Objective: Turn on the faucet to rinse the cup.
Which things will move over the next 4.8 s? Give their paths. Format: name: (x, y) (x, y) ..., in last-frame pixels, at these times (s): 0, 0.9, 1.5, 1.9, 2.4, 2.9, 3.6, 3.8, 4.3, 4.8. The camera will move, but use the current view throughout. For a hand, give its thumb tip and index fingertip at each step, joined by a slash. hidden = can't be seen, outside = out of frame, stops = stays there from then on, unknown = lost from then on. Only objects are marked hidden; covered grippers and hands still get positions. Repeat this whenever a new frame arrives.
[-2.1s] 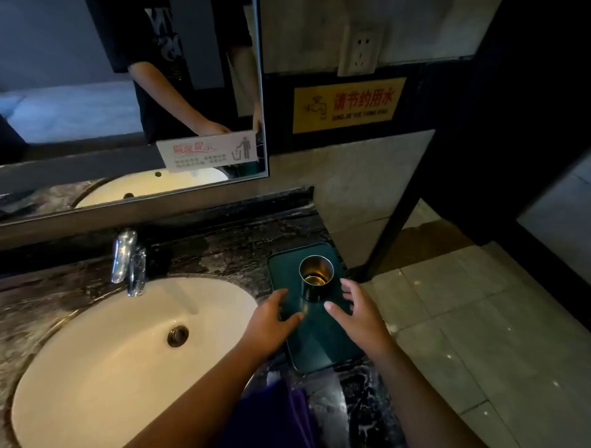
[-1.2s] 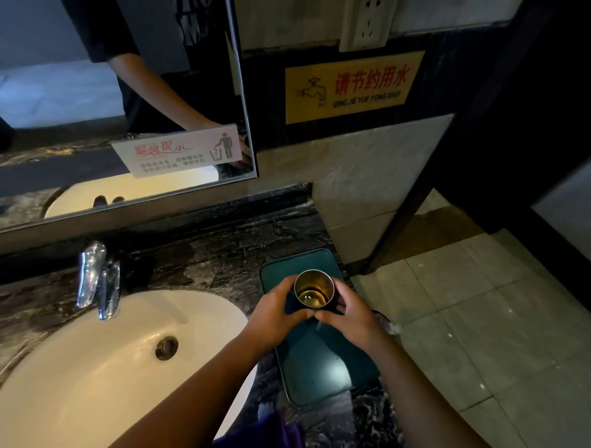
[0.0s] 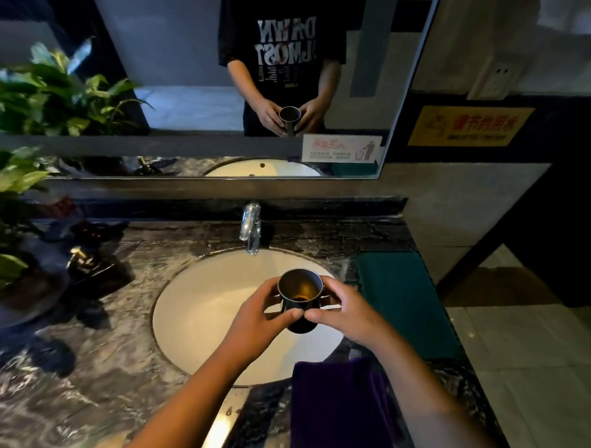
dark green metal cup: (300, 299) (238, 291) (250, 285) (251, 286) (254, 282) (250, 276) (254, 276) stops
left hand: (303, 309)/(294, 278) (236, 299)/(231, 270) (250, 291)/(248, 266) (252, 293)/(251, 272) (254, 288)/(249, 270) (252, 279)/(246, 263) (255, 280)/(251, 264) stops
right hand: (304, 310)/(302, 280) (238, 301)/(242, 270) (250, 294)/(255, 267) (252, 294)/(254, 270) (261, 276)/(262, 260) (250, 222)/(253, 235) (249, 231)/(248, 240) (254, 231)/(254, 240) (256, 220)/(252, 228) (262, 216)/(256, 233)

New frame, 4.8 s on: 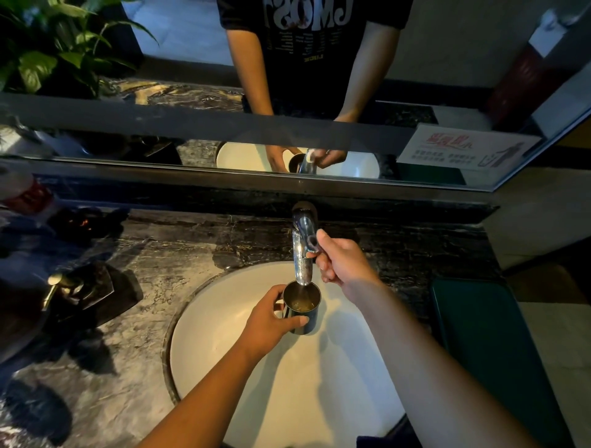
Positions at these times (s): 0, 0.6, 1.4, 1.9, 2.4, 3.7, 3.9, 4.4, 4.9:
dark green metal cup: (301, 307) (296, 305) (304, 302) (303, 302) (298, 306) (306, 321) (314, 322) (320, 324) (321, 326)
left hand: (306, 317)/(294, 288) (301, 312)/(290, 286) (288, 300)/(291, 280) (289, 293)/(295, 283) (274, 297)/(272, 290) (278, 305)/(277, 295) (284, 310)/(285, 303) (296, 302)/(310, 306) (289, 301)/(308, 309)
right hand: (320, 233)/(308, 255) (308, 303)/(307, 282) (300, 310)/(300, 281) (299, 313)/(301, 281) (297, 319)/(297, 288) (299, 319)/(302, 299) (303, 316)/(305, 301) (307, 303)/(309, 303) (309, 299)/(308, 304)

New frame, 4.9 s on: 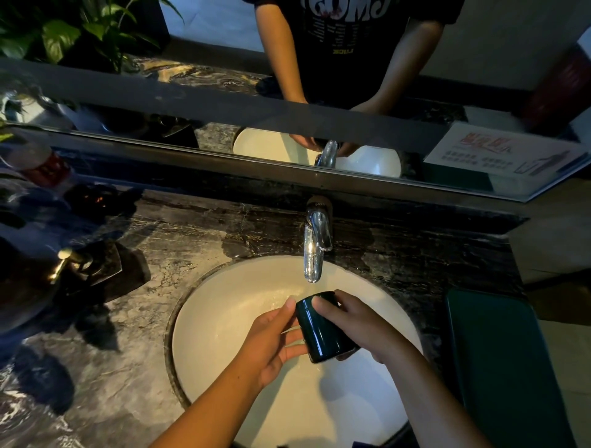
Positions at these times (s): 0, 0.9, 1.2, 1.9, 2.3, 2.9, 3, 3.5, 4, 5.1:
dark green metal cup: (326, 327) (303, 301) (308, 292) (309, 297) (308, 302) (310, 301) (307, 304) (304, 301) (307, 299) (307, 318)
left hand: (295, 298)/(314, 308) (285, 290)/(294, 288) (284, 287)/(294, 282) (279, 298)/(280, 290) (277, 308)/(277, 298) (279, 305)/(280, 298) (279, 305)/(280, 298) (280, 305)/(281, 297) (289, 298)/(293, 290) (295, 295)/(304, 293)
right hand: (316, 298)/(314, 302) (297, 314)/(306, 283) (298, 310)/(306, 276) (299, 317)/(308, 281) (300, 320)/(306, 287) (300, 317)/(307, 289) (299, 321)/(304, 291) (297, 319)/(302, 289) (301, 315)/(306, 286) (301, 310)/(304, 294)

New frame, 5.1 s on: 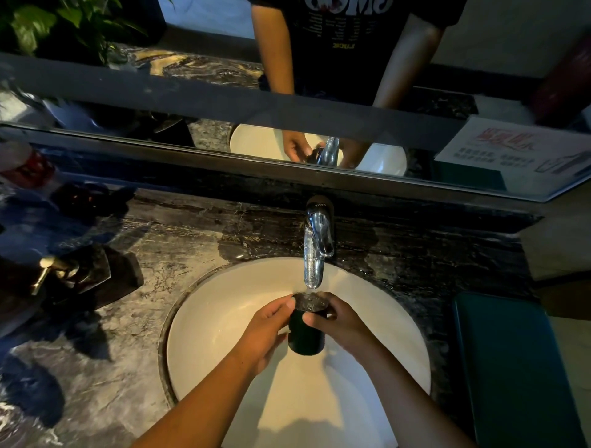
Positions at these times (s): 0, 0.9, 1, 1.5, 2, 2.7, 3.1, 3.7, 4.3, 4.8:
dark green metal cup: (307, 324) (318, 333) (318, 331) (304, 319) (301, 311) (301, 315) (299, 308) stops
left hand: (294, 300)/(304, 298) (293, 300)/(309, 300) (291, 298)/(307, 297) (292, 292)/(303, 300) (294, 277)/(311, 291) (294, 281)/(310, 297) (293, 274)/(302, 296) (284, 283)/(305, 295) (276, 284)/(302, 295) (303, 276)/(308, 297)
right hand: (301, 317)/(304, 299) (315, 300)/(309, 315) (314, 298)/(308, 314) (300, 286)/(297, 302) (302, 280)/(300, 289) (296, 281)/(293, 291) (311, 288)/(296, 289) (292, 284)/(291, 291) (314, 288)/(296, 292) (300, 281)/(297, 285)

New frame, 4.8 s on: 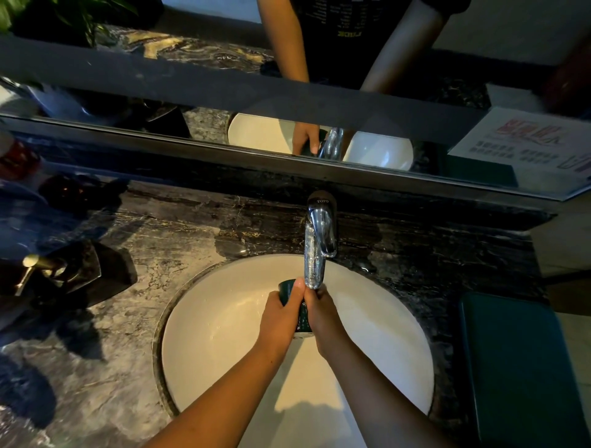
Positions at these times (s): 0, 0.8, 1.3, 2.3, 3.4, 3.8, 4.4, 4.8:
left hand: (304, 275)/(308, 296) (277, 284)/(293, 296) (293, 280)/(310, 294) (285, 282)/(306, 293) (282, 288)/(306, 297) (307, 281)/(305, 301) (287, 282)/(304, 305) (282, 285)/(309, 297)
right hand: (300, 279)/(298, 283) (307, 285)/(299, 290) (315, 285)/(295, 289) (313, 290)/(297, 290) (314, 291)/(304, 291) (315, 291)/(300, 285) (309, 288)/(304, 290) (317, 291)/(297, 296)

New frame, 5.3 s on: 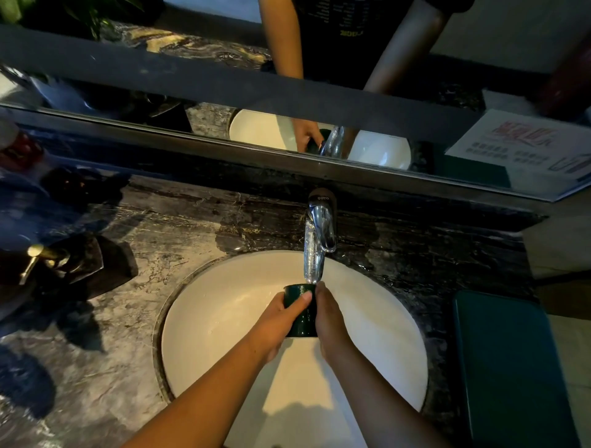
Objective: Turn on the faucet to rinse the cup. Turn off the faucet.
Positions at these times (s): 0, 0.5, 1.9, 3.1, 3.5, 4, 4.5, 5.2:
dark green metal cup: (301, 310) (303, 319) (301, 342) (304, 336) (294, 345) (294, 331) stops
left hand: (312, 295)/(312, 294) (303, 312)/(300, 295) (264, 319)/(298, 329) (266, 316)/(299, 325) (293, 335)/(286, 315) (302, 339)/(294, 300) stops
right hand: (318, 283)/(300, 288) (315, 293)/(307, 289) (296, 324)/(295, 305) (302, 313)/(299, 304) (302, 334)/(298, 313) (317, 319)/(307, 305) (332, 233)/(325, 249) (327, 248)/(317, 264)

